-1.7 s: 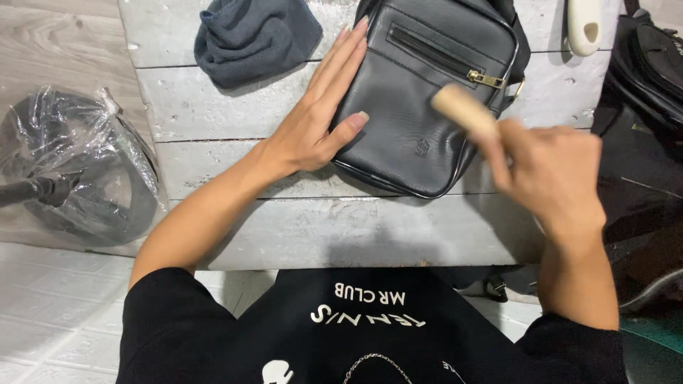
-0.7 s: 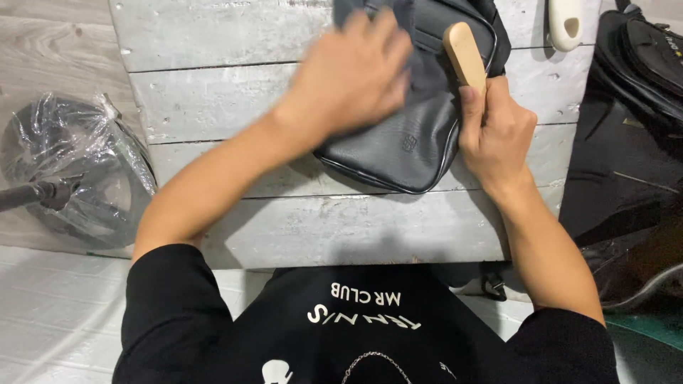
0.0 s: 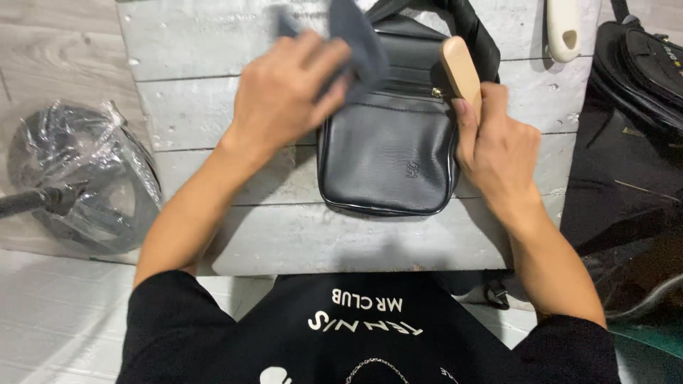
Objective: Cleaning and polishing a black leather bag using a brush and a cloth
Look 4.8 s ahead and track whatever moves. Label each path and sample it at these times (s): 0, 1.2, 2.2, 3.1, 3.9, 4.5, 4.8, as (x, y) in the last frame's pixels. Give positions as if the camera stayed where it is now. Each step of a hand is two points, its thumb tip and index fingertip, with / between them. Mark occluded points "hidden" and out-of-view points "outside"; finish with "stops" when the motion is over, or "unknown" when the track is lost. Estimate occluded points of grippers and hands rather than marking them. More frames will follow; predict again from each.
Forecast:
black leather bag: (393, 115) (390, 114) (392, 113) (386, 121) (381, 123) stops
wooden brush: (463, 77) (403, 165) (453, 110) (452, 104) (389, 78) (355, 83) (341, 94)
blue-grey cloth: (347, 51) (318, 47) (386, 156) (349, 75) (307, 44) (291, 37) (290, 38)
left hand: (344, 76)/(342, 55) (314, 46)/(310, 24) (391, 201)/(406, 179) (336, 103)/(344, 81) (310, 42)/(302, 20) (296, 41)/(287, 25) (299, 41)/(289, 24)
right hand: (462, 102)/(480, 98) (421, 169)/(455, 184) (464, 133)/(462, 105) (461, 132)/(469, 98) (399, 97)/(402, 65) (367, 106)/(368, 67) (356, 115)/(349, 78)

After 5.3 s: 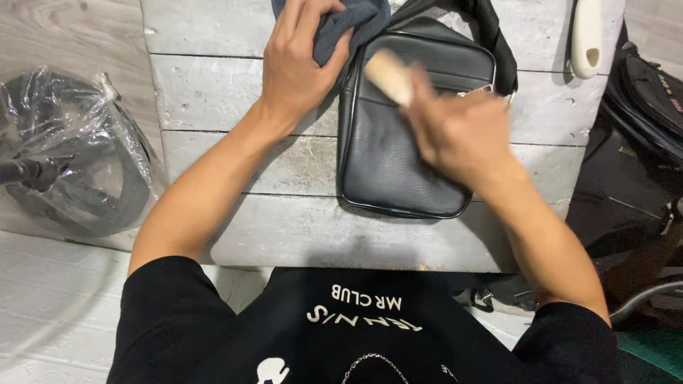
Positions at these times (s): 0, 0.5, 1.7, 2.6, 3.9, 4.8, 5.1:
wooden brush: (395, 81) (464, 62) (425, 85) (487, 60) (434, 119) (489, 56) (498, 60)
blue-grey cloth: (346, 23) (352, 28) (366, 31) (405, 72) (364, 32) (385, 36) (447, 74)
left hand: (343, 29)/(338, 14) (349, 29)/(341, 7) (363, 36)/(354, 14) (414, 97)/(407, 111) (381, 63)/(371, 36) (384, 75)/(397, 44) (426, 72)/(449, 58)
right hand: (402, 107)/(415, 63) (474, 94)/(486, 59) (444, 106)/(445, 75) (509, 90)/(493, 99) (456, 132)/(452, 126) (512, 89)/(501, 105) (507, 94)/(512, 65)

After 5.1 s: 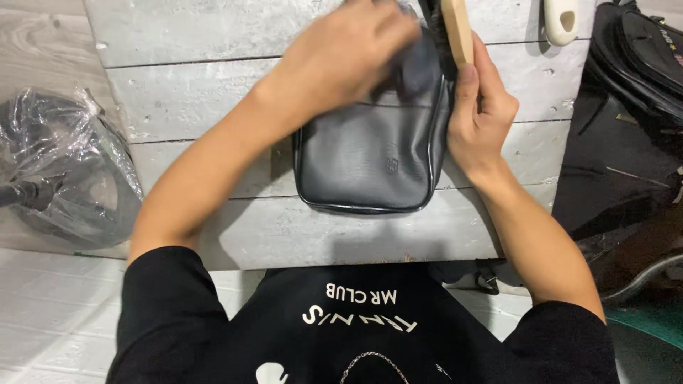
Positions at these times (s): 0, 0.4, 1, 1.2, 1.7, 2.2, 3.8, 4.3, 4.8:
black leather bag: (371, 115) (371, 115) (369, 116) (368, 117) (374, 115) (369, 126) hidden hidden (368, 129)
wooden brush: (458, 34) (447, 40) (432, 86) (420, 94) (484, 27) (469, 26) (440, 73) (460, 53) (475, 53)
blue-grey cloth: (403, 55) (387, 26) (365, 20) (363, 22) (401, 69) (409, 76) hidden hidden (325, 74)
left hand: (382, 55)/(402, 38) (369, 25)/(389, 4) (345, 45)/(348, 10) (342, 45)/(346, 10) (394, 93)/(405, 84) (372, 100)/(402, 79) unknown
right hand: (470, 71)/(475, 38) (456, 73)/(468, 41) (461, 99)/(456, 102) (442, 117)/(438, 101) (495, 48)/(501, 15) (482, 48)/(489, 18) (466, 87)/(466, 66) (476, 65)/(467, 49) (492, 67)/(490, 41)

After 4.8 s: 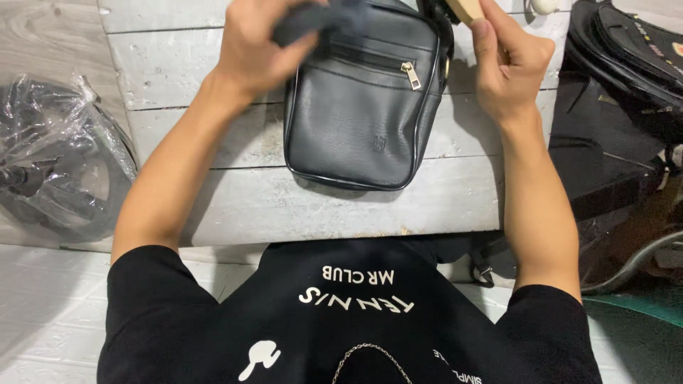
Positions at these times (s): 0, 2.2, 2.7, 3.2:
wooden brush: (465, 11) (413, 54) (397, 83) (474, 9)
blue-grey cloth: (324, 21) hidden hidden (373, 23)
right hand: (482, 22)/outside (428, 67)/(431, 44) (420, 92)/(417, 67) (470, 29)/(475, 14)

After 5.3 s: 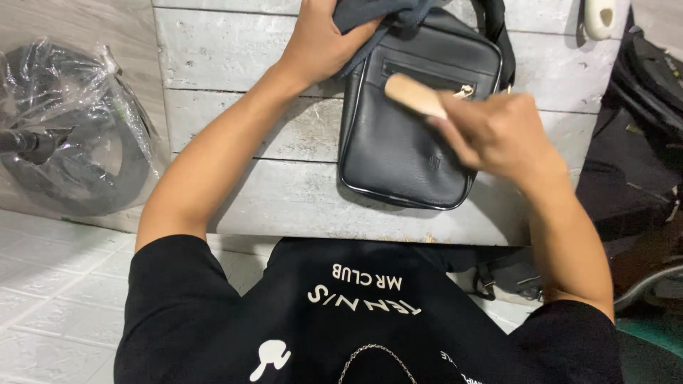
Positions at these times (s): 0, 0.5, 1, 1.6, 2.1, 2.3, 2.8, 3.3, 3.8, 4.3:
wooden brush: (420, 98) (397, 80) (403, 82) (431, 109) (492, 18) (493, 17) (401, 73) (408, 67) (422, 42) (404, 41)
blue-grey cloth: hidden (374, 19) (378, 17) (382, 14) (441, 53) (429, 52) (346, 1) stops
right hand: (445, 113)/(447, 103) (418, 100)/(432, 90) (426, 98)/(435, 77) (457, 118)/(462, 116) (503, 49)/(491, 35) (502, 49)/(494, 35) (423, 89)/(429, 61) (427, 85)/(438, 58) (443, 64)/(454, 38) (422, 61)/(431, 40)

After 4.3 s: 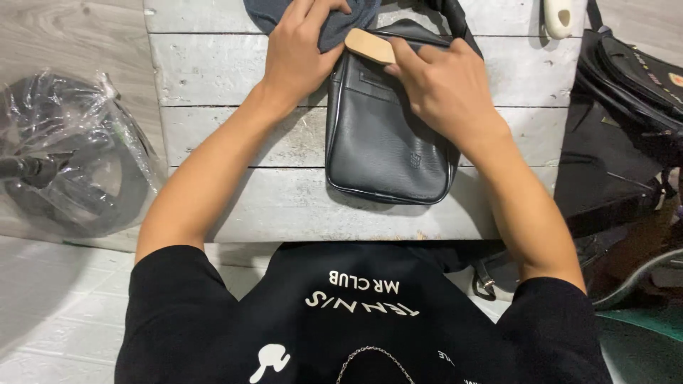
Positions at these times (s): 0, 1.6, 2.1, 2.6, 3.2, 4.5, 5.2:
wooden brush: (376, 48) (409, 94) (412, 86) (459, 37) (455, 34) (458, 30) (466, 31)
blue-grey cloth: (324, 17) (335, 31) (350, 36) (370, 43) (383, 71) (399, 61) (392, 57)
right hand: (393, 65)/(400, 45) (427, 116)/(431, 96) (435, 102)/(428, 77) (469, 50)/(463, 27) (461, 48)/(454, 30) (465, 47)/(460, 34) (473, 42)/(467, 30)

